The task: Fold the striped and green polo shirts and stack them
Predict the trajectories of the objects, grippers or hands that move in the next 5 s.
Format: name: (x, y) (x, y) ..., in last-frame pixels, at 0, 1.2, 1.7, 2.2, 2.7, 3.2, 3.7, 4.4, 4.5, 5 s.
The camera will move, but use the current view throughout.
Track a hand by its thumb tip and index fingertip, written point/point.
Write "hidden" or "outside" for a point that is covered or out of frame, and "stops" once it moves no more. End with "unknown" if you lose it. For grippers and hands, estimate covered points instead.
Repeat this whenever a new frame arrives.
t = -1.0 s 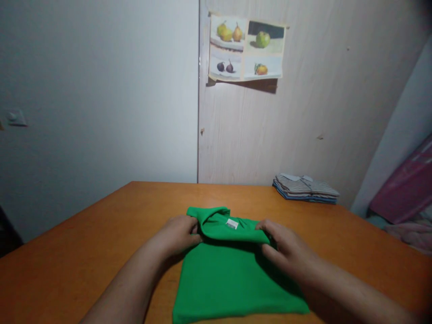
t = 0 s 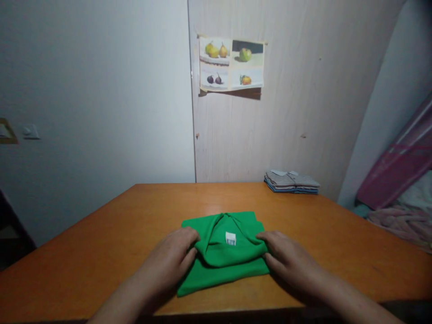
green polo shirt: (226, 250) (231, 239) (230, 248) (226, 236) (225, 231) (222, 234) (227, 235) (230, 232) stops
left hand: (197, 251)/(197, 252) (197, 232)/(197, 228) (211, 250)/(213, 230) (203, 219)/(209, 215) (207, 206)/(204, 209) (211, 206)/(208, 208) (208, 250)/(222, 244) (223, 226)/(223, 222) (223, 230)/(220, 233) (224, 241)/(225, 237)
right hand: (269, 255)/(257, 241) (229, 264)/(223, 253) (251, 246)/(246, 238) (260, 208)/(264, 215) (250, 210)/(251, 209) (245, 214)/(246, 219) (240, 228)/(240, 233) (241, 228)/(235, 218) (239, 230)/(230, 219) (240, 225)/(236, 223)

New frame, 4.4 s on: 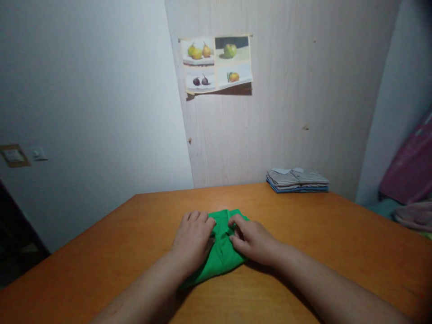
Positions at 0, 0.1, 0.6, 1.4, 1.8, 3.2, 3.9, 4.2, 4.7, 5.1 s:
green polo shirt: (221, 245) (221, 244) (220, 242) (220, 239) (223, 245) (213, 249) stops
left hand: (213, 238)/(214, 233) (212, 243)/(210, 247) (214, 256)/(216, 251) (219, 259)/(223, 253) (217, 246)/(219, 233) (198, 241)/(199, 241) (188, 240)/(181, 256) (186, 235)/(196, 228) (190, 235)/(202, 231) (204, 230)/(202, 223)
right hand: (234, 239)/(227, 228) (232, 241)/(222, 229) (232, 235)/(228, 233) (232, 235)/(228, 233) (232, 235)/(228, 233) (225, 246)/(223, 252) (226, 247)/(223, 252) (226, 248)/(223, 252) (225, 248)/(222, 251) (227, 248)/(225, 247)

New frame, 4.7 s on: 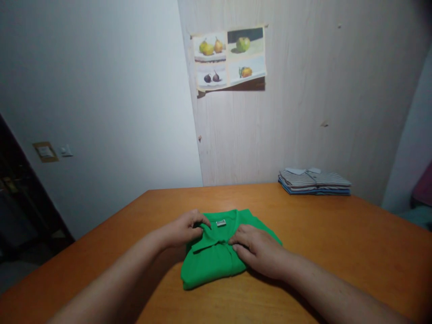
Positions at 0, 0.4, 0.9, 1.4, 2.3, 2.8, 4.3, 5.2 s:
green polo shirt: (221, 248) (222, 248) (222, 247) (221, 243) (221, 245) (221, 245) (228, 226) (232, 236)
left hand: (199, 233)/(211, 229) (213, 228)/(211, 221) (192, 236)/(185, 243) unknown
right hand: (235, 248)/(231, 251) (237, 248)/(235, 247) (237, 248)/(235, 248) (236, 249)/(233, 248) (236, 248)/(233, 248) (236, 250)/(231, 248) (233, 255)/(229, 252) (242, 232)/(242, 220)

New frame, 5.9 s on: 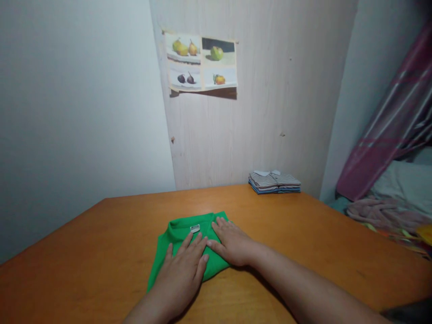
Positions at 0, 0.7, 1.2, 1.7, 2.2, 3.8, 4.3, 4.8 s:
green polo shirt: (201, 238) (195, 254) (196, 253) (195, 251) (198, 251) (198, 254) (195, 255) (210, 232)
left hand: (206, 258)/(208, 242) (177, 236)/(178, 226) (190, 242)/(185, 229) (179, 232)/(176, 224) (189, 241)/(181, 229) (163, 244)/(155, 258) (165, 259)/(166, 260) (185, 226)/(180, 211)
right hand: (206, 244)/(213, 225) (207, 246)/(213, 226) (209, 245)/(213, 224) (209, 245)/(213, 223) (208, 245)/(212, 224) (238, 235)/(246, 240) (231, 247)/(230, 240) (244, 226)/(243, 216)

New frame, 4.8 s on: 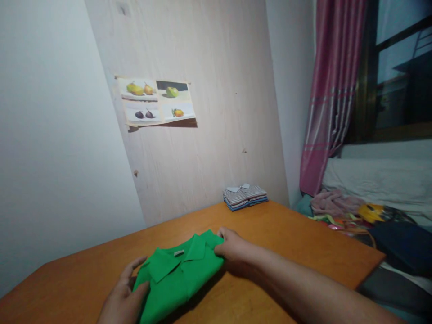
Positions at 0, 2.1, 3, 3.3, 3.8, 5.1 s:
green polo shirt: (181, 275) (241, 191) stops
left hand: (149, 278)/(145, 259) (226, 187)/(226, 189) (223, 209)/(222, 215) (224, 210)/(223, 217) (223, 220)/(222, 225) outside
right hand: (218, 255)/(217, 244) (267, 184)/(269, 179) (244, 197)/(240, 192) (245, 198)/(240, 193) (232, 217)/(233, 217) (238, 247)/(237, 248)

